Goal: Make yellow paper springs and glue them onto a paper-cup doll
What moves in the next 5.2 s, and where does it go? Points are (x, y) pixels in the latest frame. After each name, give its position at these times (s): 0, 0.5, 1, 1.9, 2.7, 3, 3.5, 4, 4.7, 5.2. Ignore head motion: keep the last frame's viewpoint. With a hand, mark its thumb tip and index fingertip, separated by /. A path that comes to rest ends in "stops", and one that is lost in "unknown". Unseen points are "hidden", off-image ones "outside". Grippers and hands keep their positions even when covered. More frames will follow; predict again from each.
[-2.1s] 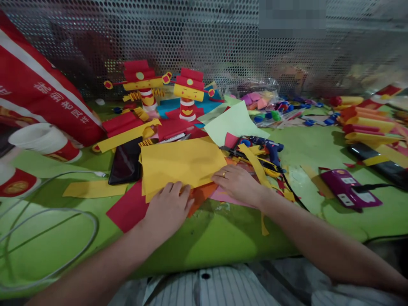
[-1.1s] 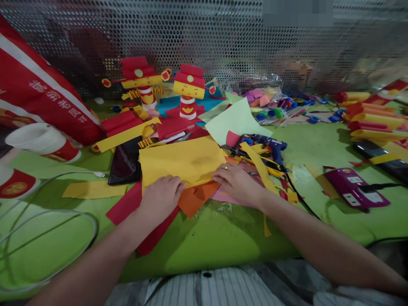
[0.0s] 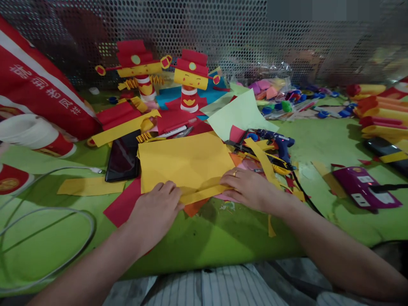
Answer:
left hand: (178, 204)/(177, 201) (169, 198)/(178, 201) (185, 192)/(180, 197) (189, 187)/(179, 190) (190, 189)/(191, 187) (190, 197)/(197, 188) (184, 200)/(199, 187) (186, 199)/(198, 187) (191, 203)/(194, 189) (197, 220)/(184, 197)
right hand: (222, 191)/(220, 189) (222, 187)/(220, 190) (215, 185)/(216, 188) (213, 181)/(217, 184) (213, 182)/(218, 180) (214, 181)/(220, 178) (234, 173)/(235, 173) (217, 215)/(214, 193) (201, 221)/(199, 196) (200, 224)/(200, 195)

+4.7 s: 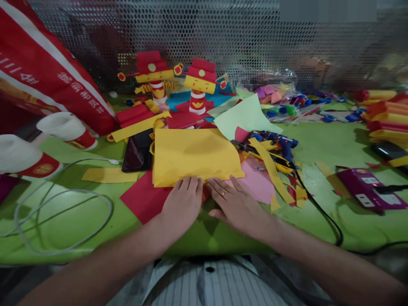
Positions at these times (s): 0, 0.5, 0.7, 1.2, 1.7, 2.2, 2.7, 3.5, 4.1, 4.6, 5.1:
left hand: (197, 193)/(200, 182) (202, 209)/(190, 189) (200, 211)/(186, 190) (176, 205)/(169, 192) (182, 186)/(183, 190) (183, 175)/(180, 183) (182, 175)/(180, 178) (192, 188)/(196, 178) (208, 197)/(203, 179) (209, 198)/(203, 178) (189, 205)/(176, 179)
right hand: (206, 210)/(204, 188) (205, 212)/(205, 188) (205, 211)/(205, 188) (212, 195)/(205, 185) (222, 178)/(210, 175) (217, 168)/(213, 172) (216, 169)/(216, 170) (221, 181)/(215, 174) (209, 195)/(209, 175) (208, 196)/(207, 176) (211, 195)/(209, 175)

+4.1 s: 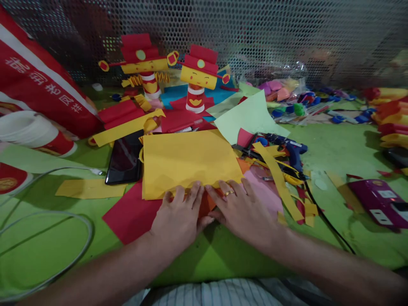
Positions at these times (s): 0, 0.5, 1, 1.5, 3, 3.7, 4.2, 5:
left hand: (207, 214)/(202, 191) (209, 215)/(202, 189) (186, 225)/(170, 191) (222, 223)/(203, 193) (176, 183)/(173, 187) (174, 183)/(182, 184) (181, 191)/(193, 183) (159, 201)/(172, 185)
right hand: (209, 211)/(208, 187) (208, 212)/(206, 187) (211, 211)/(208, 187) (210, 210)/(206, 188) (239, 177)/(228, 177) (236, 178)/(225, 176) (237, 178)/(226, 174) (229, 197)/(226, 178)

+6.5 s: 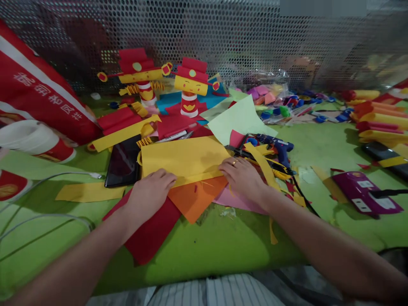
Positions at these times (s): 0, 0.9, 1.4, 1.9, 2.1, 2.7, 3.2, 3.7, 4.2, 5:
yellow paper sheet: (185, 162) (185, 163) (186, 162) (186, 161) (185, 164) (176, 175) (170, 173) (170, 174) (180, 171) (182, 169)
left hand: (168, 182)/(171, 183) (201, 206)/(190, 180) (194, 207)/(188, 182) (179, 206)/(166, 187) (170, 207)/(155, 189) (198, 199)/(193, 181) (165, 228)/(160, 201) (162, 206)/(160, 194) (178, 202)/(180, 192) (197, 187)/(197, 187)
right hand: (224, 170)/(218, 171) (227, 178)/(217, 172) (193, 211)/(193, 182) (220, 193)/(216, 176) (223, 192)/(220, 176) (203, 195)/(195, 180) (200, 205)/(197, 181) (214, 177)/(204, 172) (220, 189)/(213, 184) (211, 186)/(205, 179)

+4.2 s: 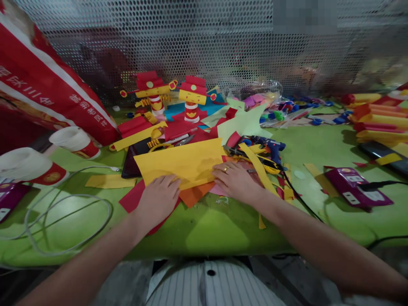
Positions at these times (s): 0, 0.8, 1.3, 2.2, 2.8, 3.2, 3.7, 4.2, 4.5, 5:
yellow paper sheet: (181, 165) (183, 163) (185, 163) (183, 164) (186, 168) (186, 168) (185, 168) (182, 186) (191, 182) (192, 186)
left hand: (178, 189)/(181, 183) (196, 179)/(196, 179) (185, 177)/(190, 177) (165, 190)/(166, 181) (183, 191)/(181, 195) (183, 191)/(181, 192) (199, 180)/(197, 185) (197, 207)/(199, 209) (203, 203)/(207, 201) (201, 224)/(203, 213)
right hand: (215, 180)/(210, 177) (207, 178)/(203, 173) (209, 177)/(203, 174) (218, 176)/(213, 171) (217, 183)/(219, 186) (217, 181)/(217, 183) (220, 175)/(215, 173) (217, 219)/(211, 207) (220, 212)/(214, 203) (206, 237)/(204, 205)

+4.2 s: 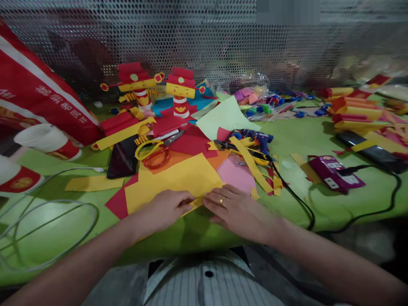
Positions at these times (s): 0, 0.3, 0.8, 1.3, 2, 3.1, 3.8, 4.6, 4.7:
yellow paper sheet: (173, 184) (182, 179) (184, 183) (185, 184) (183, 182) (168, 179) stops
black utility knife: (245, 150) (245, 150) (245, 150) (245, 150) (245, 150) (241, 147) (246, 156) (242, 166) (243, 165)
left hand: (190, 204)/(193, 206) (196, 199)/(200, 197) (195, 220)/(197, 210) (189, 231)/(186, 211) (183, 212)/(183, 214) (200, 194)/(210, 188) (210, 185)/(212, 181) stops
right hand: (211, 215)/(204, 203) (213, 207)/(207, 199) (201, 233)/(197, 201) (209, 227)/(206, 201) (225, 207)/(217, 196) (253, 148)/(251, 144) (259, 159)/(251, 150) (258, 169)/(247, 161) (259, 168)/(248, 160)

